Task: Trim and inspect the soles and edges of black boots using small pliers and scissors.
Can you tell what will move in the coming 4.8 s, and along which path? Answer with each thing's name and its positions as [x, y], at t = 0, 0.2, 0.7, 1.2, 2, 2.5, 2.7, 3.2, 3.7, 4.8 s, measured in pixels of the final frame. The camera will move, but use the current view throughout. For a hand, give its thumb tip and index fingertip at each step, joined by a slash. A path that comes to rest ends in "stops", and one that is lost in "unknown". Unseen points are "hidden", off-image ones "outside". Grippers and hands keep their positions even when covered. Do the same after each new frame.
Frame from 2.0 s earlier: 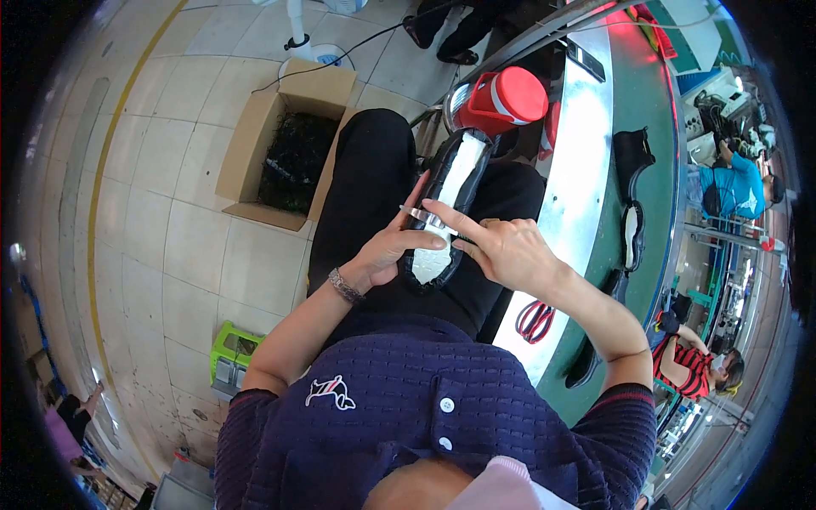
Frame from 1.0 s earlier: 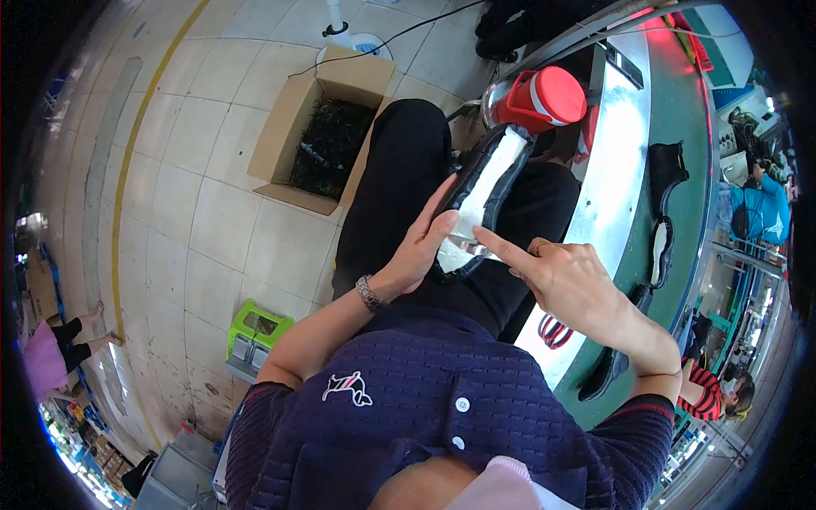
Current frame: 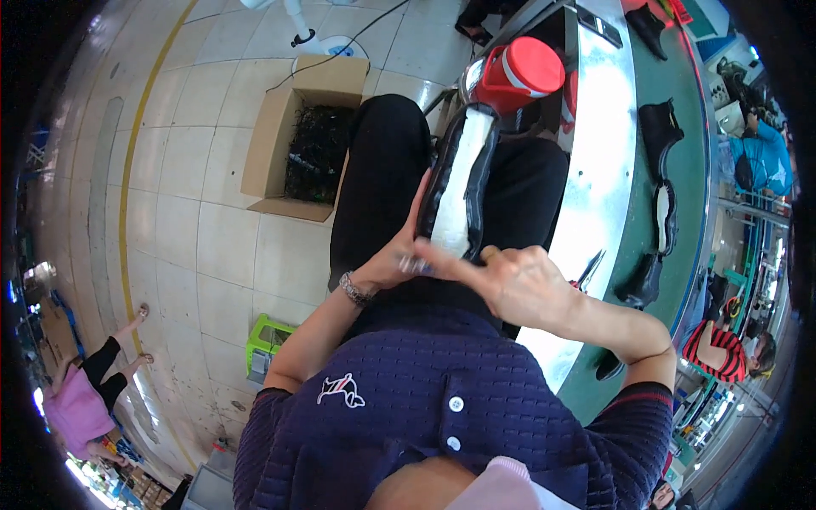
black ankle boot with white insole: [459, 182] [460, 184] [452, 193] [451, 180] [452, 186] [451, 183] [452, 186] [458, 182] [475, 170] [476, 216]
green-handled lasting pliers: [440, 270] [444, 244] [457, 185] [443, 219] [507, 124] [485, 135] [494, 137] [484, 172] [536, 238] [497, 276]
left hand: [448, 278]/[429, 173] [451, 278]/[426, 179] [450, 278]/[428, 193] [445, 277]/[450, 224] [460, 189]/[444, 151] [458, 190]/[437, 155] [460, 189]/[439, 152] [460, 168]/[448, 144] [466, 247]/[455, 139] [502, 187]/[491, 191]
right hand: [478, 271]/[422, 246] [482, 264]/[434, 227] [483, 213]/[457, 155] [484, 235]/[443, 182] [518, 161]/[516, 102] [501, 163]/[496, 109] [508, 168]/[511, 110] [501, 202]/[501, 149] [532, 236]/[527, 221] [491, 265]/[502, 309]

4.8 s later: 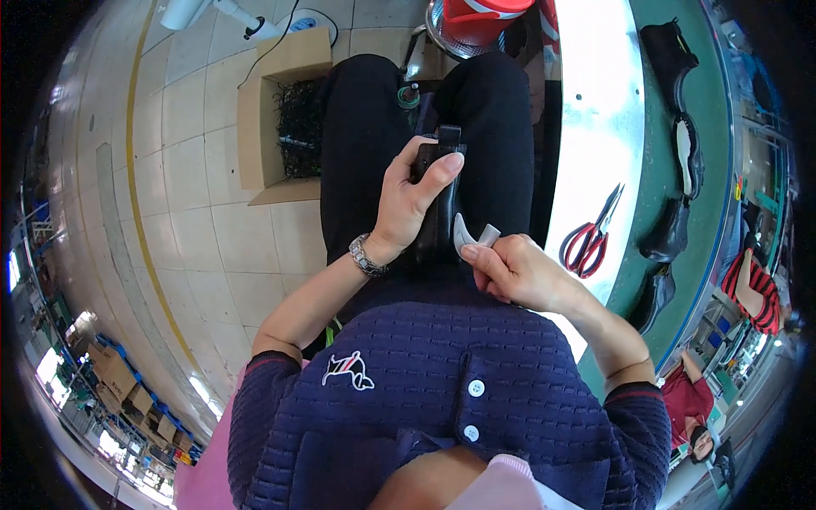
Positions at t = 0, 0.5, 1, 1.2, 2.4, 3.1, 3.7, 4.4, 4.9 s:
black ankle boot with white insole: [437, 198] [442, 191] [440, 184] [441, 174] [508, 99] [668, 194] stops
black ankle boot with white insole: [668, 61] [668, 61] [668, 61] [668, 61] [668, 61] [668, 61] [654, 60] [568, 132] [449, 148]
green-handled lasting pliers: [482, 252] [491, 253] [494, 243] [482, 244] [588, 170] stops
left hand: [457, 161]/[452, 162] [451, 148]/[447, 159] [450, 138]/[449, 150] [454, 127]/[451, 142] [390, 67]/[421, 70] [371, 116]/[375, 111] [368, 119]/[374, 115] [512, 215]/[533, 83] [445, 223]/[424, 120]
right hand: [460, 253]/[486, 294] [470, 228]/[487, 278] [464, 219]/[497, 269] [463, 237]/[491, 278] [539, 183]/[568, 129] [641, 81]/[643, 77] [657, 46]/[661, 46] [628, 96]/[622, 82] [501, 113]/[494, 92]

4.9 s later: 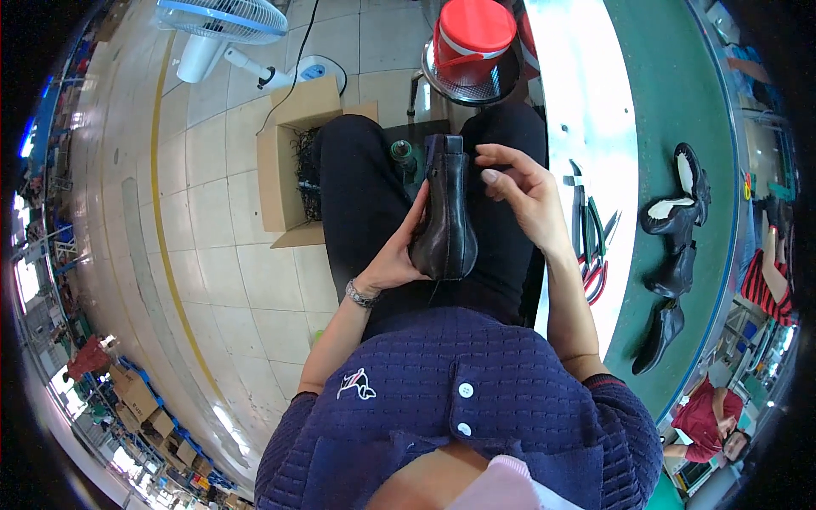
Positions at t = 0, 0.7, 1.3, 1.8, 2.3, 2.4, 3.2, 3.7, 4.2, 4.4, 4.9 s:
black ankle boot with white insole: [445, 210] [387, 214] [426, 200] [434, 202] [439, 205] [440, 202] [437, 201] [425, 202] [419, 204] [421, 202] [426, 200]
green-handled lasting pliers: [584, 210] [586, 190] [454, 172] [460, 162] [459, 143] [459, 81] [454, 88] [589, 146] [584, 172] stops
red-handled scissors: [597, 264] [597, 264] [597, 264] [597, 264] [597, 264] [597, 264] [597, 264] [597, 264] [592, 261] [590, 265] [467, 248]
left hand: [444, 281]/[422, 183] [369, 206]/[375, 190] [400, 146]/[382, 117] [392, 136]/[395, 114] [393, 155]/[401, 123] [394, 154]/[402, 122] [389, 147]/[393, 126] [382, 145]/[391, 115] [375, 145]/[385, 118] [376, 142]/[383, 116] [402, 177]/[373, 139]
right hand: [489, 176]/[483, 153] [582, 200]/[588, 189] [477, 204]/[465, 143] [466, 182]/[463, 123] [491, 167]/[460, 109] [487, 126]/[470, 51] [447, 138]/[435, 65] [576, 167]/[603, 143] [578, 279]/[595, 276] [579, 278]/[591, 275] [518, 287]/[476, 284]

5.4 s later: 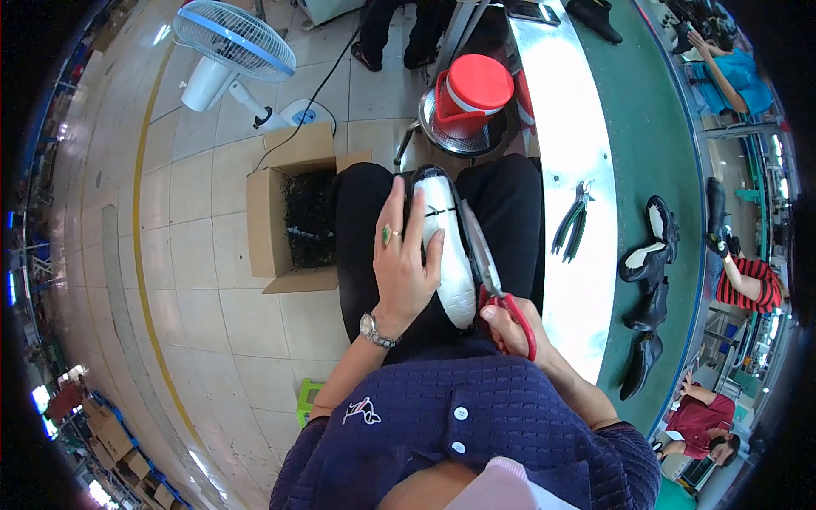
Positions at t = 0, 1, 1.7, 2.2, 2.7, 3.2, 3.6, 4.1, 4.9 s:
black ankle boot with white insole: [445, 249] [428, 250] [479, 189] [467, 179] [466, 188] [465, 184] [464, 178] [466, 175] [473, 178]
green-handled lasting pliers: [574, 221] [574, 221] [576, 227] [542, 206] [530, 210] [538, 171] [549, 151] [527, 159] [511, 207]
red-handled scissors: [493, 288] [591, 280] stops
left hand: [437, 231]/[415, 191] [299, 206]/[287, 197] [504, 181]/[499, 157] [498, 186]/[485, 154] [486, 221]/[495, 165] [490, 210]/[497, 164] [493, 204]/[497, 158] [496, 200]/[494, 157] [464, 203]/[470, 146]
right hand: [487, 301]/[492, 324] [581, 236]/[597, 229] [572, 222]/[571, 206] [535, 208]/[520, 173] [528, 232]/[532, 192] [539, 184]/[541, 140] [540, 176]/[548, 138] [527, 180]/[530, 134] [507, 218]/[499, 187]

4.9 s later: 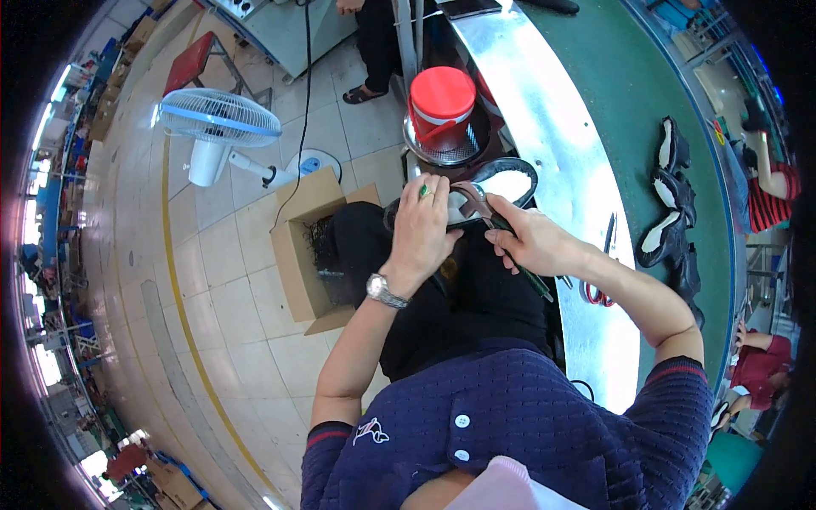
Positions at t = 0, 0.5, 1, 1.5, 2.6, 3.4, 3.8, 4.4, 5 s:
black ankle boot with white insole: [464, 198] [468, 191] [462, 189] [461, 184] [456, 179] [419, 252] [426, 252] [426, 258] [429, 251]
green-handled lasting pliers: [495, 223] [488, 177] [487, 161] [464, 177] [427, 183] [431, 249] [416, 263] [430, 274] [367, 217]
left hand: [454, 228]/[443, 173] [458, 220]/[451, 177] [457, 213]/[449, 179] [456, 208]/[447, 186] [429, 222]/[406, 181] [381, 265]/[374, 260] [381, 276]/[382, 283] [393, 274]/[399, 247] [406, 243]/[399, 218]
right hand: [493, 235]/[481, 205] [501, 194]/[487, 145] [497, 188]/[486, 141] [483, 200]/[463, 151] [452, 205]/[436, 159] [448, 268]/[426, 234] [448, 275]/[416, 249] [457, 283]/[414, 259] [416, 225]/[353, 207]

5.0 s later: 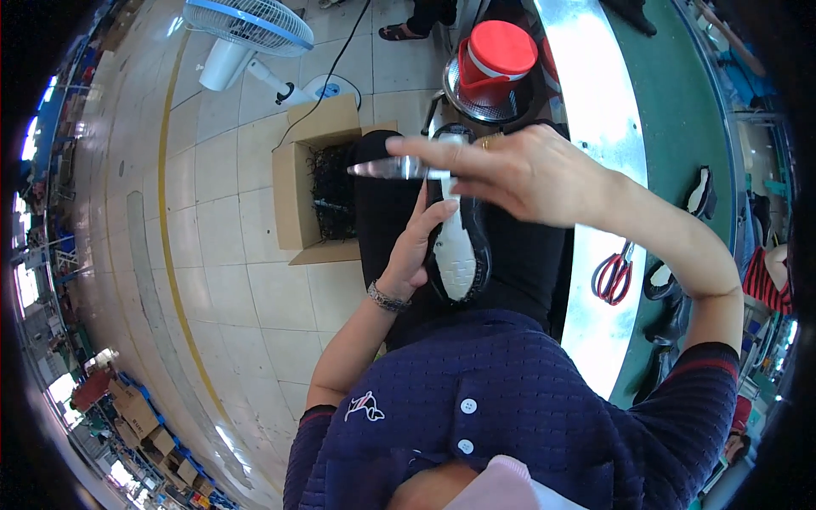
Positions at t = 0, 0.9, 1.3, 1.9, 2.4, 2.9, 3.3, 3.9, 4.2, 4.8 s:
green-handled lasting pliers: [427, 170] [451, 193] [457, 212] [485, 238] [481, 260] [441, 250] [441, 259] [446, 272] [447, 260] [457, 213]
left hand: [448, 205]/[438, 174] [450, 211]/[441, 181] [455, 235]/[436, 187] [412, 232]/[438, 211] [438, 235]/[427, 202] [449, 252]/[446, 226] [456, 274]/[452, 233] [466, 283]/[464, 259] [458, 287]/[459, 268] [454, 248]/[451, 216]
right hand: [475, 192]/[414, 154] [480, 211]/[436, 172] [478, 229]/[438, 188] [505, 237]/[455, 241] [517, 262]/[462, 244] [482, 248]/[419, 224] [482, 266]/[422, 244] [477, 273]/[426, 259] [486, 275]/[426, 253] [479, 222]/[428, 183]

